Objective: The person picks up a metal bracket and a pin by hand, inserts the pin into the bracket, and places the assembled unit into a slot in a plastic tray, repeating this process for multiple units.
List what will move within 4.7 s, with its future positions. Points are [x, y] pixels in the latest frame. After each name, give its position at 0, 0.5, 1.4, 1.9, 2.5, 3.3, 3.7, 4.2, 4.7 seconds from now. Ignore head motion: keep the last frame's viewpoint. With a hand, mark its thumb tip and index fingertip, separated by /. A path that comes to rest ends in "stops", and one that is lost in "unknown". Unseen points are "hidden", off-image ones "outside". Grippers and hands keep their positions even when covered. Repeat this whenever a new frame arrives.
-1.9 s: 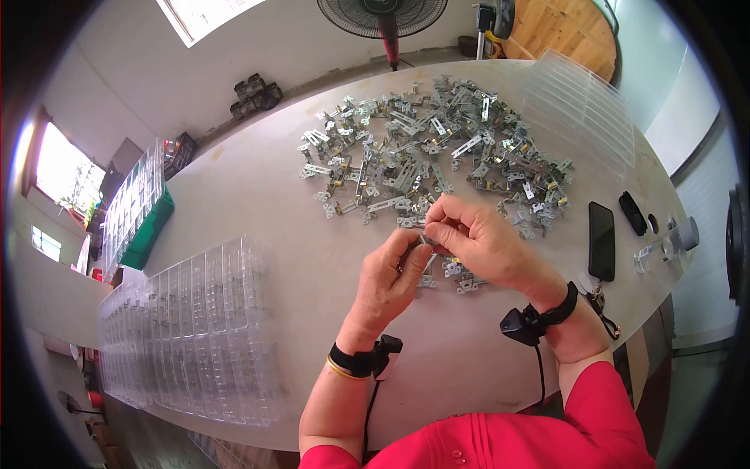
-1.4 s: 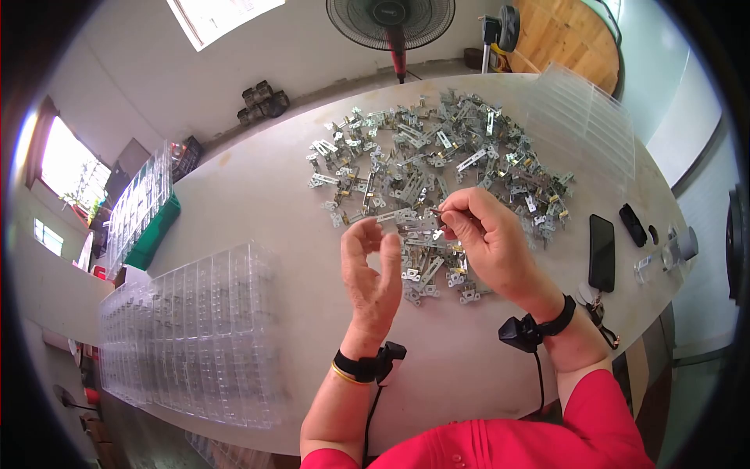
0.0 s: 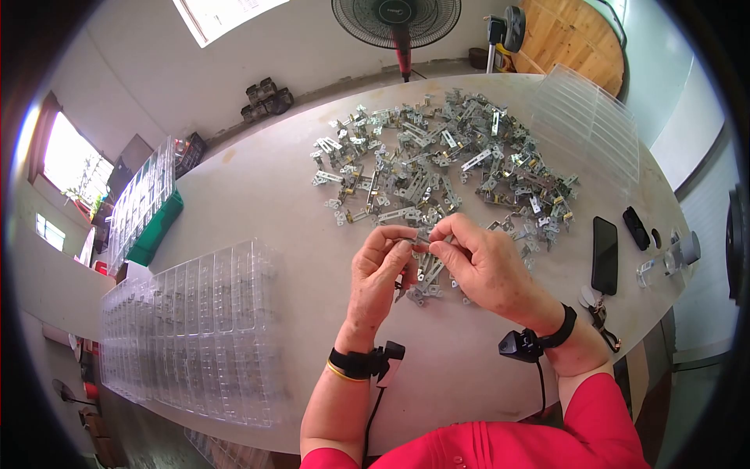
slotted metal bracket: [407, 252] [420, 248] [406, 257] [405, 257] [422, 248] [425, 247] [422, 249] [441, 242] [425, 236]
thin metal pin: [424, 243] [424, 244] [429, 242] [430, 244] [429, 237] [432, 229] [434, 228] [444, 211] [436, 224]
left hand: [405, 242]/[413, 234] [432, 253]/[428, 240] [399, 243]/[402, 235] [402, 245]/[404, 237] [428, 259]/[419, 242] [432, 260]/[413, 237] [431, 254]/[413, 227] [433, 258]/[436, 258] [426, 247]/[418, 237]
right hand: [437, 246]/[444, 238] [438, 252]/[440, 249] [443, 244]/[448, 242] [446, 245]/[450, 243] [442, 236]/[435, 241] [441, 234]/[442, 233] [444, 229]/[446, 233] [452, 214]/[451, 213] [449, 229]/[450, 223]

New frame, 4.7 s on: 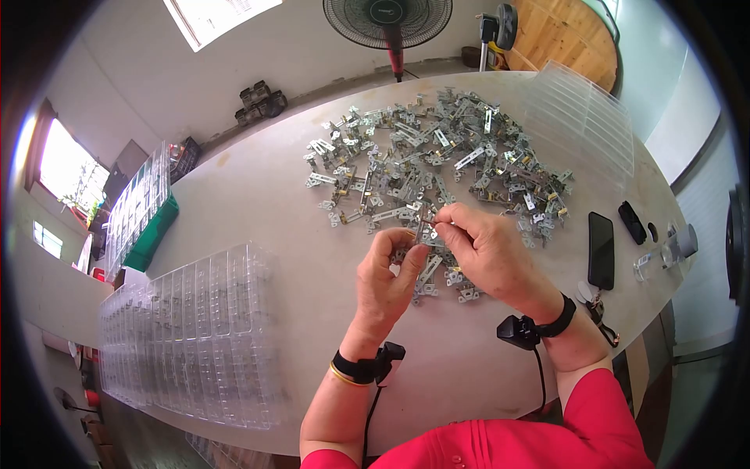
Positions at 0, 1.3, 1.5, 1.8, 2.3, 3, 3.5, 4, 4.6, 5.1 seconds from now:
slotted metal bracket: [418, 236] [435, 245] [440, 240] [449, 231] [315, 217] [172, 312] [180, 304] hidden hidden hidden
thin metal pin: [429, 223] [446, 212] [447, 209] [453, 207] [467, 203] [441, 239] [441, 242] [483, 220] [550, 180] [499, 189]
left hand: [420, 246]/[412, 237] [438, 257]/[420, 236] [438, 256]/[423, 244] [446, 254]/[436, 249] [313, 227]/[305, 228] [169, 312]/[164, 311] [177, 312]/[171, 311] [293, 213]/[280, 212] [478, 276]/[460, 255] [443, 264]/[440, 256]
right hand: [442, 228]/[442, 221] [453, 207]/[447, 208] [453, 207]/[449, 208] [461, 201]/[457, 197] [477, 207]/[473, 203] [460, 244]/[456, 239] [461, 245]/[457, 241] [498, 229]/[494, 223] [564, 202]/[558, 183] [513, 203]/[516, 194]

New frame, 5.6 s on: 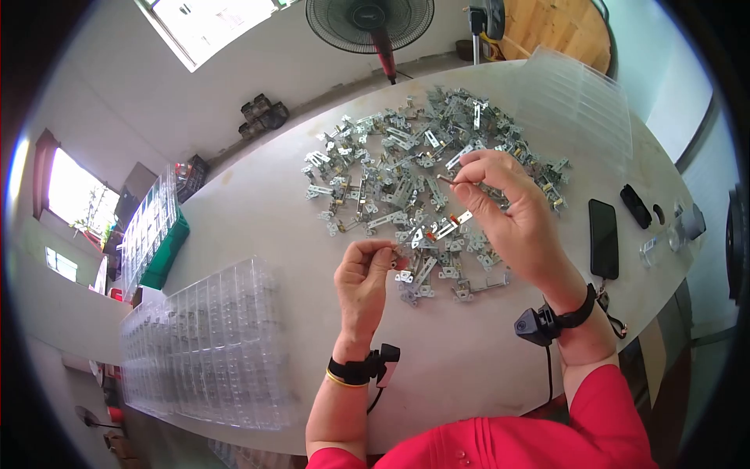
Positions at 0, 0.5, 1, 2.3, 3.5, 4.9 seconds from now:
thin metal pin: [446, 181] [441, 188] [441, 199] [438, 207] [419, 229] [409, 247]
slotted metal bracket: [431, 234] [406, 226] [412, 233] [398, 230] [418, 267] [411, 244]
left hand: [388, 248]/[391, 244] [383, 245]/[384, 241] [390, 245]/[393, 241] [373, 245]/[373, 241] [430, 265]/[423, 251] [400, 252]/[402, 254]
right hand: [461, 190]/[465, 183] [454, 190]/[458, 189] [457, 199]/[462, 196] [455, 205]/[459, 204] [429, 229]/[432, 226] [422, 247]/[426, 237]

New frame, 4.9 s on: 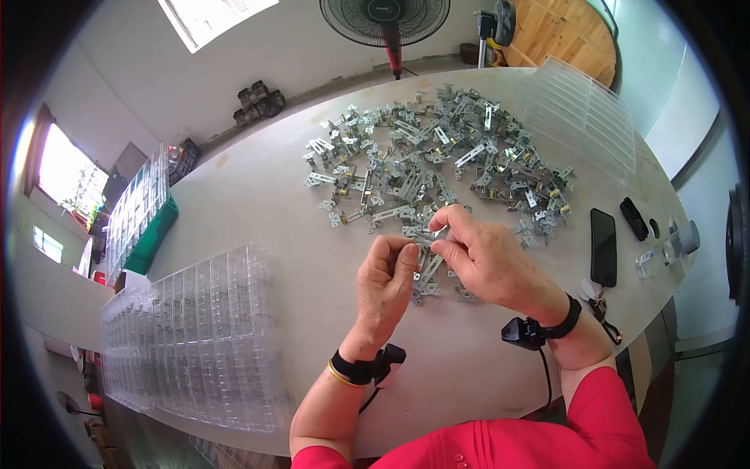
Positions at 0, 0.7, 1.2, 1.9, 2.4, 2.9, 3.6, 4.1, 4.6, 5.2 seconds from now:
thin metal pin: [427, 242] [438, 215] [427, 232] [431, 237] [436, 226] [430, 232] [433, 224] [416, 236] [419, 243] [426, 248]
slotted metal bracket: [427, 239] [416, 259] [400, 260] [426, 257] [432, 249] [412, 256] [390, 241] [398, 259] [405, 251] [413, 260]
left hand: [413, 247]/[414, 249] [414, 248]/[415, 252] [394, 240]/[403, 245] [420, 252]/[420, 255] [429, 258]/[430, 262] [393, 238]/[421, 245] [383, 238]/[398, 229] [399, 244]/[409, 248] [405, 245]/[409, 252] [428, 259]/[422, 263]
right hand: [441, 242]/[444, 232] [445, 224]/[448, 223] [442, 238]/[448, 237] [443, 234]/[436, 242] [443, 231]/[446, 231] [440, 242]/[443, 240] [438, 224]/[439, 228] [431, 238]/[433, 237] [434, 246]/[435, 232] [435, 252]/[433, 250]

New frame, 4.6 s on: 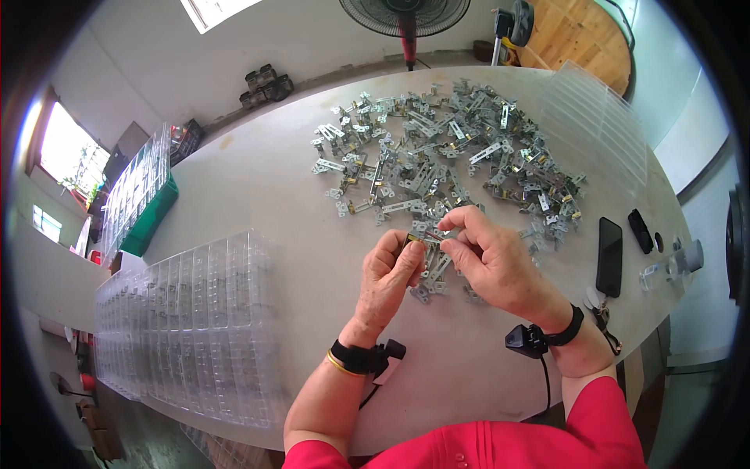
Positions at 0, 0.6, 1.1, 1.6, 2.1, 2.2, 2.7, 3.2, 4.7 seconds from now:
thin metal pin: [434, 240] [440, 246] [456, 231] [447, 243] [452, 247] [455, 246] [460, 238] [458, 244] [467, 242]
slotted metal bracket: [417, 247] [425, 258] [412, 265] [420, 262] [442, 260] [442, 261] [446, 272] [445, 269] [449, 257]
left hand: [418, 241]/[420, 248] [441, 258]/[434, 261] [417, 247]/[418, 258] [421, 250]/[422, 262] [442, 266]/[439, 272] [442, 267]/[438, 272] [456, 279]/[441, 283] [453, 273]/[439, 275] [455, 264]/[445, 252]
right hand: [449, 245]/[451, 230] [450, 251]/[447, 249] [465, 241]/[463, 239] [460, 252]/[457, 249] [464, 252]/[449, 255] [467, 251]/[450, 256] [462, 248]/[460, 251] [463, 248]/[460, 249] [473, 248]/[480, 250]

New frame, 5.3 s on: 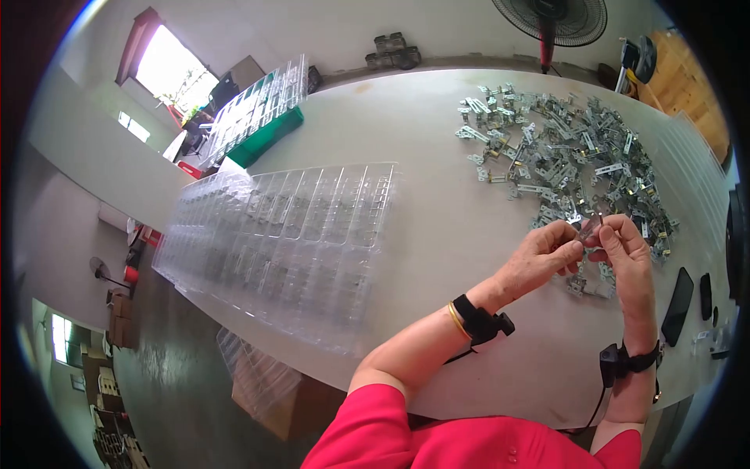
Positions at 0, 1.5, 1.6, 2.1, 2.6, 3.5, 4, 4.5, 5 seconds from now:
thin metal pin: [601, 219] [525, 296] [502, 321] [488, 338] [489, 337] [508, 363] stops
slotted metal bracket: [586, 232] [440, 194] [366, 196] [266, 267] hidden hidden hidden hidden hidden
slotted metal bracket: hidden hidden hidden hidden hidden hidden [600, 222] [611, 210] [559, 227]
left hand: [580, 244]/[579, 246] [431, 221]/[420, 214] [358, 223]/[351, 220] [267, 274]/[264, 275] [281, 273]/[266, 274] [567, 229]/[563, 223] [608, 230]/[591, 218] [613, 209]/[602, 213] [557, 222]/[566, 230]
right hand: [605, 226]/[597, 231] [535, 295]/[533, 301] [516, 318]/[516, 322] [499, 340]/[499, 341] [502, 341]/[503, 338] [520, 364]/[514, 361] stops

